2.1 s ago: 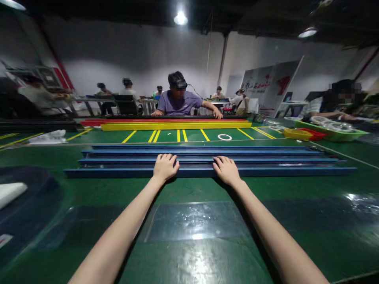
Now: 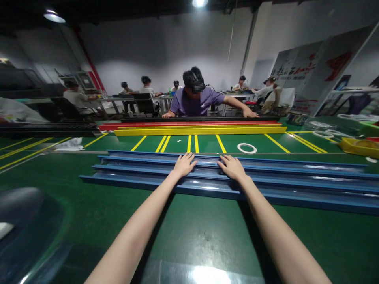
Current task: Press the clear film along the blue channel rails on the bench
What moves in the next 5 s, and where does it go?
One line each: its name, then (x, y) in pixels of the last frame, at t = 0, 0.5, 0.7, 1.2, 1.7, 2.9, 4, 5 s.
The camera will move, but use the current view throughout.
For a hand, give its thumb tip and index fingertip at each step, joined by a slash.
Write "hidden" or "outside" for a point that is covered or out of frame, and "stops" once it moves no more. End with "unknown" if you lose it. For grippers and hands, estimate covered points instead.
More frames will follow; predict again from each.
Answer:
long blue channel rail: (210, 159) (210, 159) (210, 159) (209, 151) (204, 186) (202, 211) (184, 202) (179, 208)
left hand: (197, 162)/(196, 155) (200, 159)/(196, 155) (200, 159)/(196, 154) (198, 152)/(194, 143) (194, 192)/(189, 172) (202, 215)/(197, 197) (161, 188)/(161, 184) (136, 190)/(138, 187)
right hand: (218, 162)/(220, 157) (215, 161)/(220, 154) (215, 162)/(219, 155) (219, 154)/(223, 145) (224, 193)/(230, 176) (230, 219)/(234, 199) (191, 210)/(200, 190) (275, 208)/(273, 209)

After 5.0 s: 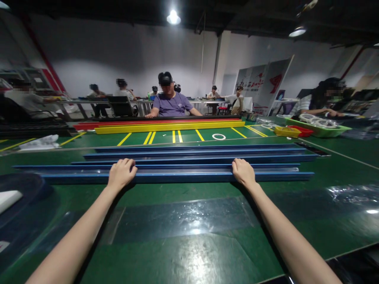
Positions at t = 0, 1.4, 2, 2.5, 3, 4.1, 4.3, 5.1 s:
long blue channel rail: (172, 174) (127, 173) (113, 175) (107, 175) (110, 176) (111, 175) (112, 175) (117, 175)
left hand: (135, 166)/(134, 166) (160, 166)/(162, 165) (194, 169)/(191, 167) (193, 170)/(192, 168) unknown
right hand: (235, 162)/(234, 166) (230, 161)/(229, 166) (216, 163)/(217, 167) (209, 166)/(210, 170) (208, 169)/(210, 171) (208, 168)/(210, 163) (208, 172)/(210, 175) (209, 208)/(210, 201)

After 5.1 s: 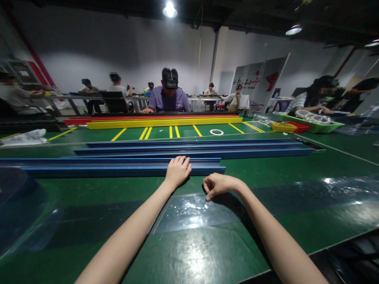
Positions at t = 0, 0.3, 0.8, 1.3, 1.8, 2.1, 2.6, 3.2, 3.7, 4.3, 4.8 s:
clear plastic film strip: (197, 211) (197, 211) (196, 189) (192, 164) (175, 159) (164, 154) (135, 162) (126, 165) (125, 164) (119, 164) (118, 164)
left hand: (190, 165)/(190, 159) (190, 165)/(190, 159) (198, 168)/(190, 175) (175, 167)/(168, 168) (153, 152)/(140, 157) (147, 144)/(133, 146) (142, 156)/(142, 153) (196, 166)/(196, 158) (196, 169)/(196, 160) (171, 168)/(174, 158) (186, 162)/(185, 156)
right hand: (207, 201)/(209, 195) (207, 200)/(209, 196) (207, 178)/(206, 179) (222, 164)/(214, 160) (224, 157)/(220, 155) (214, 160)/(212, 157) (205, 166)/(205, 159) (200, 170)/(200, 159) (204, 167)/(203, 158) (213, 161)/(211, 157) (205, 166)/(205, 161)

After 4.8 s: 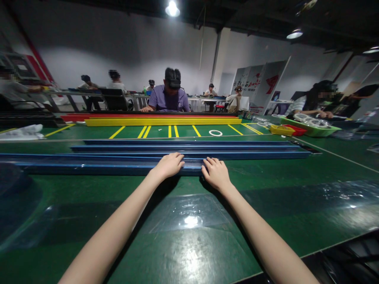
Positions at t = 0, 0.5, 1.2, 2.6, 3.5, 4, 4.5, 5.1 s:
left hand: (183, 162)/(183, 156) (186, 166)/(185, 158) (175, 160)/(172, 155) (186, 164)/(184, 158) (183, 162)/(184, 157) (183, 165)/(183, 159) (187, 166)/(188, 159) (182, 165)/(183, 159)
right hand: (203, 167)/(203, 161) (204, 165)/(203, 160) (206, 164)/(206, 160) (199, 169)/(197, 161) (200, 167)/(200, 160) (208, 161)/(207, 158) (198, 168)/(200, 161) (223, 156)/(220, 156)

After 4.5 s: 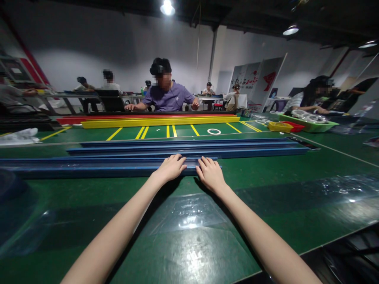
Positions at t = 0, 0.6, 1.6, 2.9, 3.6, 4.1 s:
left hand: (186, 165)/(186, 159) (180, 165)/(182, 159) (196, 171)/(195, 167) (193, 169)/(189, 168) stops
right hand: (197, 167)/(198, 161) (222, 154)/(219, 155) unknown

